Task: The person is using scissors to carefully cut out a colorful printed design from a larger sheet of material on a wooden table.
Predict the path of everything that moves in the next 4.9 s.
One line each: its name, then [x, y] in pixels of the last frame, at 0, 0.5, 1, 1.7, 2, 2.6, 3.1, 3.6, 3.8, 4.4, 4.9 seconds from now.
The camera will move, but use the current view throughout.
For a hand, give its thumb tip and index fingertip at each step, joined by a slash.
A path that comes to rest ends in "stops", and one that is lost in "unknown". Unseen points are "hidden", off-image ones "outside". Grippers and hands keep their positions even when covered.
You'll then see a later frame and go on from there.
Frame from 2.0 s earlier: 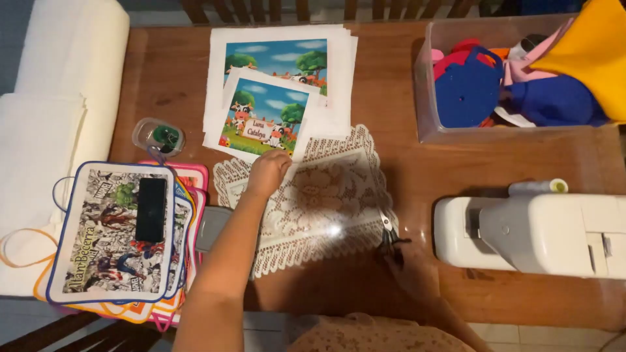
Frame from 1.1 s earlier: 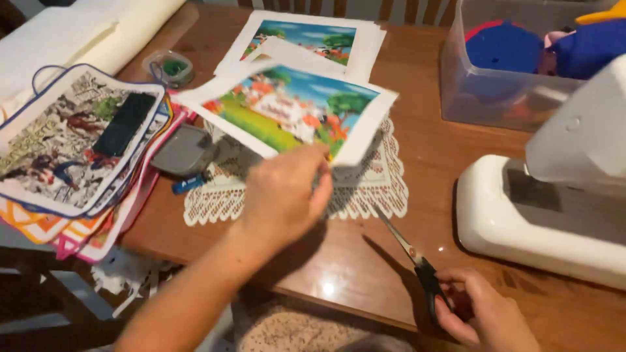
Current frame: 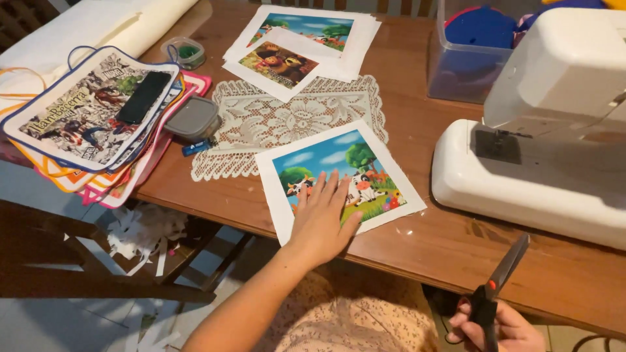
cow-print fabric panel reading Luna Cataleya: [337, 183] [322, 173] [325, 176] [323, 183] [324, 182] [325, 184] [327, 185] [330, 187] stops
black-handled scissors: [489, 289] [483, 265] [452, 277] [359, 293] [354, 294] [349, 290] [353, 292] stops
left hand: [360, 212]/[347, 177] [254, 188]/[254, 172] [299, 243]/[303, 250] [315, 259]/[322, 251] [316, 260]/[324, 253] [320, 261]/[326, 254] [321, 262]/[328, 254] [325, 264]/[333, 258] [325, 265]/[333, 258] [326, 266]/[333, 261] [328, 273]/[337, 268]
right hand: [465, 331]/[463, 310] [462, 310]/[467, 281] [448, 321]/[450, 309] [368, 330]/[380, 330] [360, 327]/[371, 330] [364, 324]/[367, 330] [362, 329]/[377, 330] [373, 331]/[391, 336] [366, 330]/[388, 337] stops

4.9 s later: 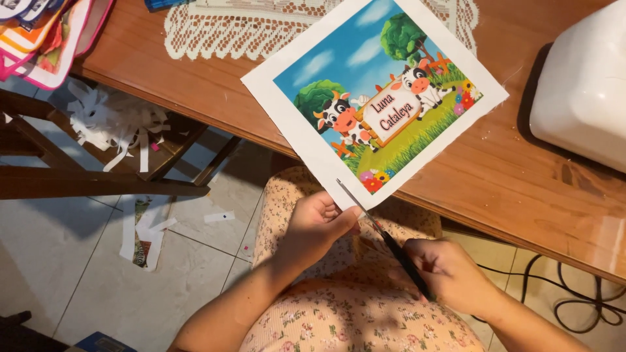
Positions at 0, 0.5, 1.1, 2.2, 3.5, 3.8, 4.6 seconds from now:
cow-print fabric panel reading Luna Cataleya: [377, 96] [375, 103] [374, 109] [373, 112] [373, 120] [368, 122] [367, 121]
black-handled scissors: [382, 233] [373, 229] [367, 227] [359, 220] [345, 214] [340, 214] [330, 207]
left hand: [358, 210]/[364, 202] [359, 223]/[360, 230] [361, 226]/[356, 240] [329, 200]/[340, 206] [335, 213]/[338, 209] [333, 213]/[337, 209] [336, 210]/[346, 200]
right hand: [390, 273]/[416, 282] [379, 272]/[407, 281] [376, 271]/[395, 278] [366, 265]/[390, 271] [358, 252]/[370, 263] [355, 254]/[372, 260] [343, 244]/[378, 250]

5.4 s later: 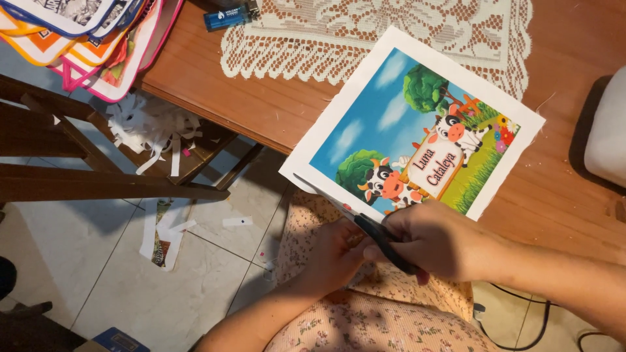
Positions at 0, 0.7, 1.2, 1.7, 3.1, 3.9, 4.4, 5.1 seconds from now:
cow-print fabric panel reading Luna Cataleya: [414, 143] [407, 141] [405, 141] [402, 142] [415, 98] [418, 108] [418, 110] [418, 113]
black-handled scissors: [355, 215] [338, 205] [319, 199] [311, 198] [472, 238] [418, 256] [421, 258] [417, 254]
left hand: [380, 237]/[388, 234] [380, 238]/[385, 239] [378, 240]/[384, 254] [376, 244]/[380, 248] [367, 197]/[370, 207] [394, 226]/[388, 236] [396, 228]/[387, 239] [396, 232]/[392, 239]
right hand: [367, 255]/[398, 269] [348, 243]/[383, 253] [326, 239]/[372, 244] [322, 234]/[361, 238] [480, 292]/[465, 270] [443, 298]/[449, 306] [422, 301]/[449, 303] [422, 298]/[454, 305]

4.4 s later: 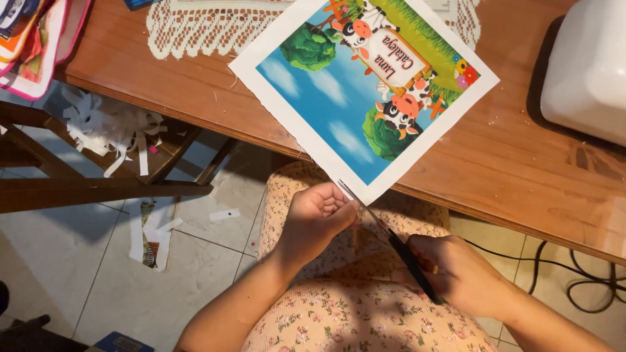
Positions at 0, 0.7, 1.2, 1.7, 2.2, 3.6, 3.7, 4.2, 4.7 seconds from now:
cow-print fabric panel reading Luna Cataleya: [367, 76] [367, 80] [368, 87] [370, 95] [369, 100] [375, 117] [374, 119] [375, 120] [371, 123]
black-handled scissors: [389, 233] [384, 229] [385, 231] [377, 224] [375, 225] [366, 224] [363, 223] [352, 218] [344, 218]
left hand: [357, 204]/[349, 217] [358, 209]/[354, 217] [362, 220]/[359, 222] [370, 223]/[363, 231] [369, 224]/[362, 227] [374, 240]/[362, 248] [373, 240]/[360, 248] [377, 248]/[385, 246] [370, 247]/[373, 253]
right hand: [392, 275]/[419, 274] [391, 273]/[423, 276] [395, 267]/[433, 270] [385, 269]/[415, 268] [386, 269]/[417, 269] [379, 263]/[414, 265] [379, 264]/[417, 266] [364, 262]/[400, 263] [358, 263]/[371, 269]

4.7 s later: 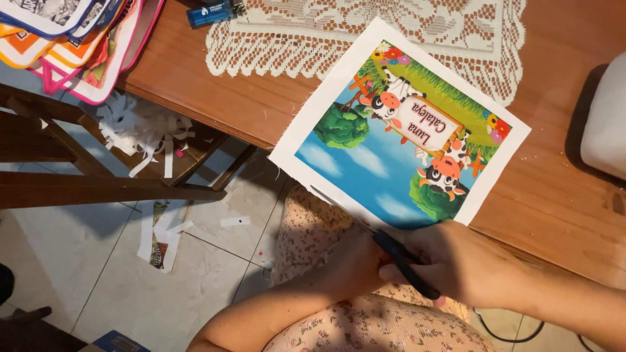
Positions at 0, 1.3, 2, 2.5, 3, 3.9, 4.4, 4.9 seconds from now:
cow-print fabric panel reading Luna Cataleya: [402, 142] [399, 143] [390, 137] [385, 136] [382, 137] [375, 141] [384, 129] [374, 104]
black-handled scissors: [373, 231] [353, 220] [328, 206] [316, 203] [305, 198] [285, 194] [375, 161] [423, 55]
left hand: [393, 261]/[396, 268] [417, 250]/[424, 277] [402, 257]/[395, 253] [394, 250]/[392, 249] [401, 255]/[383, 265] [399, 258]/[384, 258] [262, 196]/[269, 194] [313, 179]/[320, 179]
right hand: [386, 276]/[397, 283] [365, 262]/[396, 275] [337, 247]/[383, 251] [325, 244]/[368, 250] [316, 235]/[369, 233] [302, 227]/[348, 220] [402, 185]/[423, 169] [422, 104]/[456, 88]

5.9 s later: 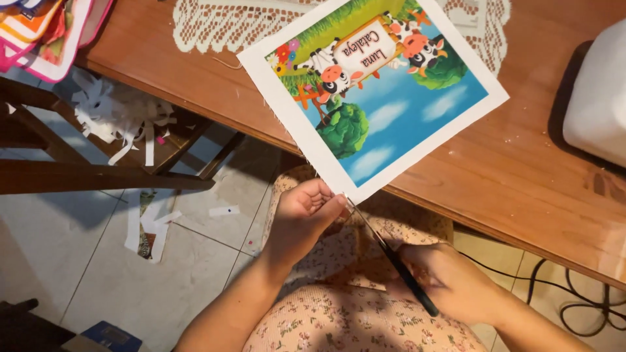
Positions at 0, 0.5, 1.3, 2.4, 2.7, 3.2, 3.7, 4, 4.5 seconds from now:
cow-print fabric panel reading Luna Cataleya: [375, 83] [380, 90] [382, 93] [377, 100] [376, 103] [377, 106] [376, 108] [372, 106] [373, 114]
black-handled scissors: [384, 246] [382, 243] [387, 245] [372, 230] [369, 227] [369, 229] [364, 224] [363, 224] [356, 224]
left hand: [345, 199]/[333, 211] [352, 208]/[345, 218] [354, 210]/[348, 224] [360, 221]/[353, 233] [360, 224]/[355, 230] [360, 226]/[352, 237] [360, 229]/[351, 235] [326, 204]/[322, 213] [333, 210]/[323, 227]
right hand: [385, 288]/[404, 283] [379, 285]/[412, 282] [388, 286]/[423, 290] [375, 275]/[403, 275] [374, 276]/[405, 269] [376, 277]/[393, 266] [371, 266]/[405, 265] [368, 268]/[394, 263] [364, 270]/[395, 262]

